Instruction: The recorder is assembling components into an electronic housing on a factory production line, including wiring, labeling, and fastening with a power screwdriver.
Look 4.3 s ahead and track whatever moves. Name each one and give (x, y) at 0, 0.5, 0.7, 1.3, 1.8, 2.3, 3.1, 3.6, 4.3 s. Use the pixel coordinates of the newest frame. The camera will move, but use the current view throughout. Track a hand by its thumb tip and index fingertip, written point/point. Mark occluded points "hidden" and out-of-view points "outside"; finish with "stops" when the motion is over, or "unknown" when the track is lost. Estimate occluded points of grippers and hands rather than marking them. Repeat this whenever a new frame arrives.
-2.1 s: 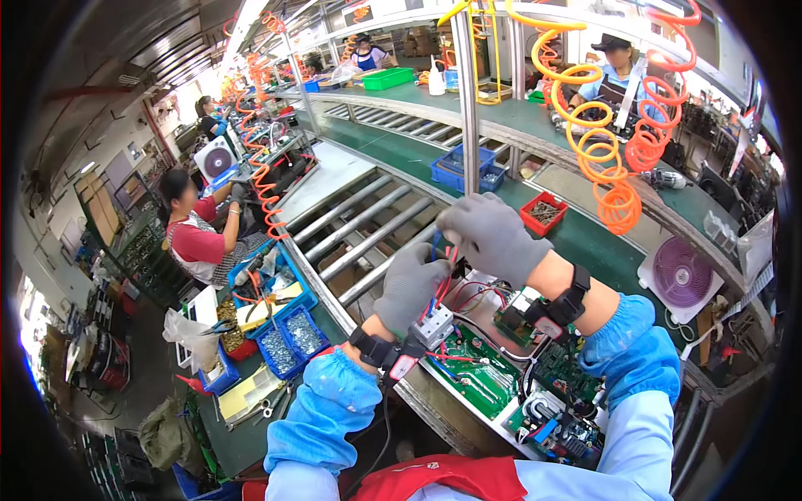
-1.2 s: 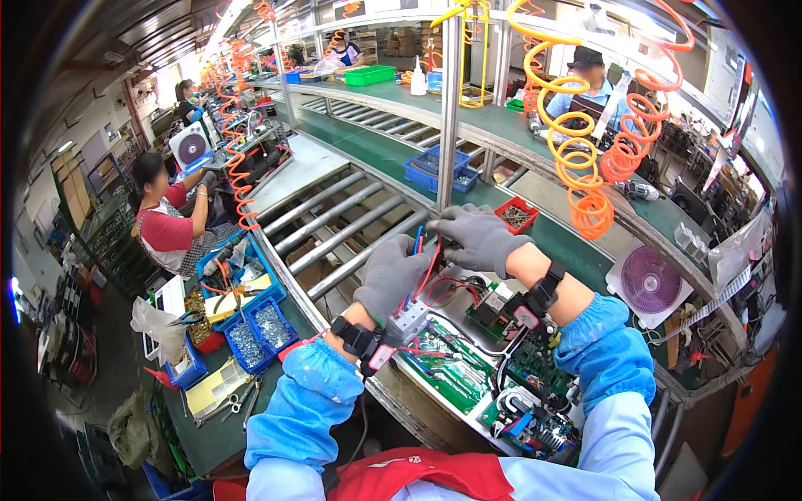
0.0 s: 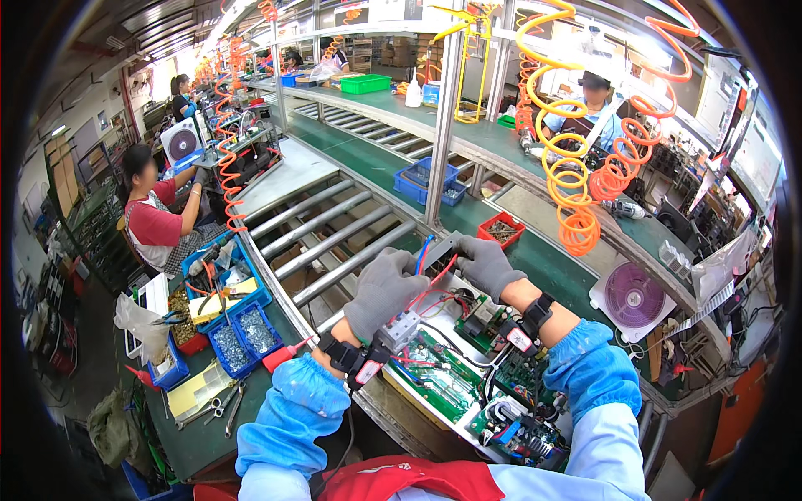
left hand: (424, 283)/(411, 274) (426, 285)/(414, 275) (425, 286)/(413, 277) (430, 289)/(426, 274) (424, 271)/(419, 273) (426, 296)/(415, 284) (439, 296)/(430, 268) (428, 297)/(427, 265) (423, 296)/(432, 263)
right hand: (460, 260)/(454, 249) (461, 259)/(458, 253) (460, 259)/(459, 254) (463, 250)/(468, 241) (462, 272)/(460, 265) (451, 266)/(444, 257) (448, 279)/(441, 268) (445, 281)/(443, 271) (445, 277)/(439, 261)

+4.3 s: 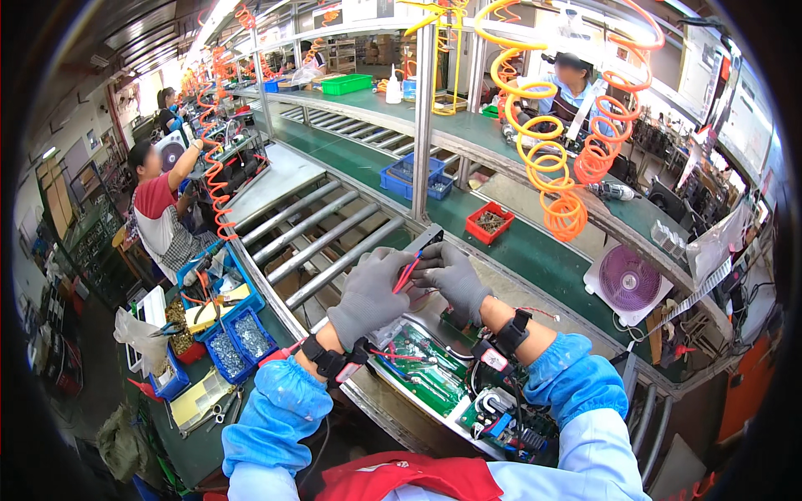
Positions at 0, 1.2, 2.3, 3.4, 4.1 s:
left hand: (404, 291)/(410, 257) (257, 337)/(258, 336) (324, 288)/(344, 282) (312, 262)/(320, 260) (343, 264)/(351, 273)
right hand: (427, 271)/(421, 254) (441, 249)/(435, 245) (347, 290)/(347, 285) (438, 239)/(437, 241) (436, 258)/(440, 262)

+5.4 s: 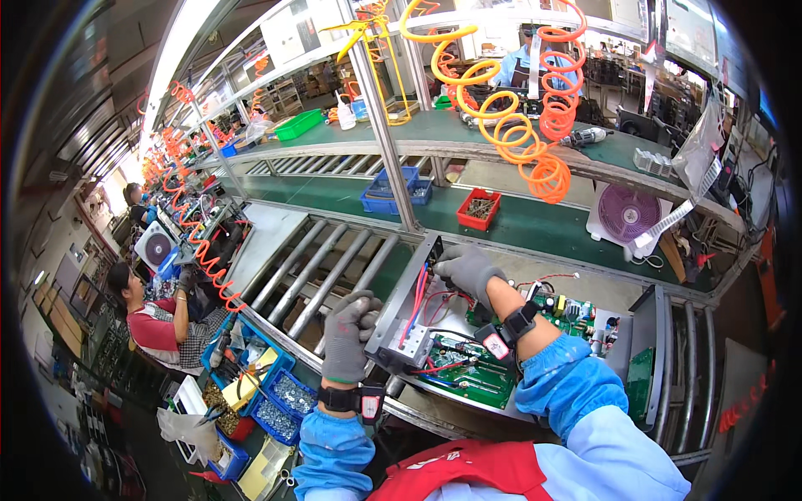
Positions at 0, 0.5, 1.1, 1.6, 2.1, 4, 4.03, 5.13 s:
left hand: (364, 303)/(372, 295) (370, 309)/(379, 303) (369, 300)/(377, 289) (381, 300)/(392, 285) (378, 300)/(383, 288) (306, 402)/(306, 404) (299, 400)/(299, 401) (264, 415)/(265, 414)
right hand: (438, 266)/(440, 266) (434, 271)/(445, 272) (390, 299)/(390, 291) (395, 294)/(393, 291) (396, 300)/(393, 290) (443, 269)/(440, 273) (444, 269)/(440, 272) (446, 272)/(445, 277)

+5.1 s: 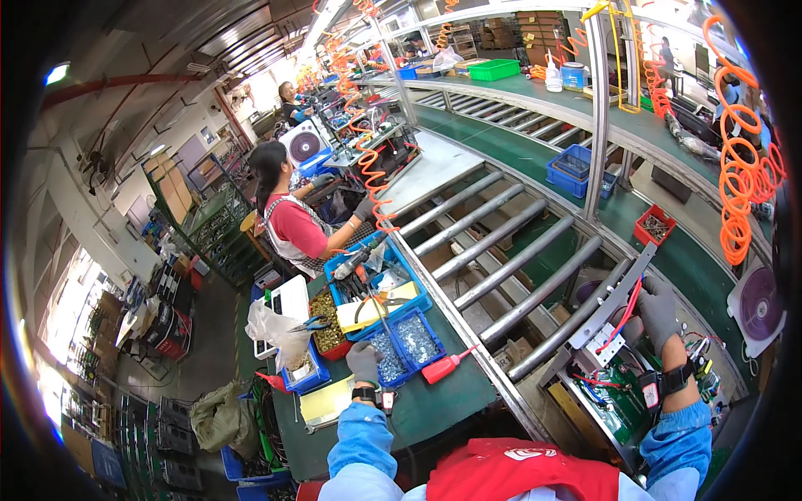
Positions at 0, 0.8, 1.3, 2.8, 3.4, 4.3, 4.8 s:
left hand: (371, 346)/(372, 345) (606, 301)/(614, 289) (596, 306)/(599, 301) (568, 297)/(575, 287) stops
right hand: (638, 286)/(633, 291) (630, 303)/(618, 304) (637, 316)/(629, 315) (629, 286)/(629, 284) stops

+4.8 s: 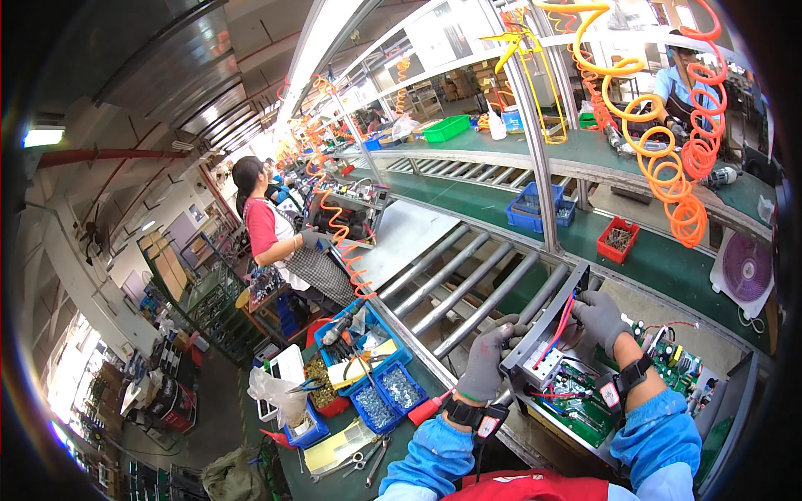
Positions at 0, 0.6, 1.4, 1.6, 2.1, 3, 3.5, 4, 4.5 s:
small silver nuts: hidden hidden hidden hidden (544, 310) (504, 327) (511, 330) (511, 330) hidden
left hand: (508, 329)/(516, 318) (507, 329)/(514, 318) (507, 326)/(514, 319) (506, 323)/(513, 315) (537, 310)/(546, 302) (508, 309)/(519, 304) stops
right hand: (574, 306)/(575, 307) (577, 300)/(577, 306) (577, 300)/(579, 302) (579, 302)/(581, 304) (552, 309)/(545, 315) (577, 297)/(578, 297) (579, 294)/(577, 302) (581, 294)/(580, 298) (578, 294)/(582, 294)

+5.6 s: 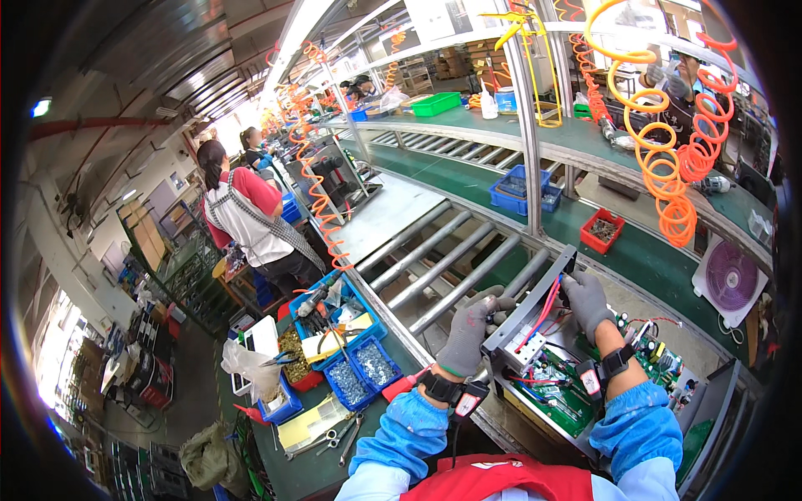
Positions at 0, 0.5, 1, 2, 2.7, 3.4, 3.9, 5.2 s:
left hand: (492, 300)/(499, 291) (494, 298)/(501, 293) (496, 302)/(502, 294) (528, 323)/(531, 308) (494, 314)/(499, 312) (497, 314)/(502, 311) (407, 384)/(408, 390) (351, 359)/(353, 356)
right hand: (564, 280)/(562, 284) (566, 282)/(564, 284) (566, 279)/(564, 283) (543, 314)/(536, 321) (567, 277)/(569, 275) (568, 272)/(567, 272) (578, 266)/(576, 270) (576, 272)/(575, 280)

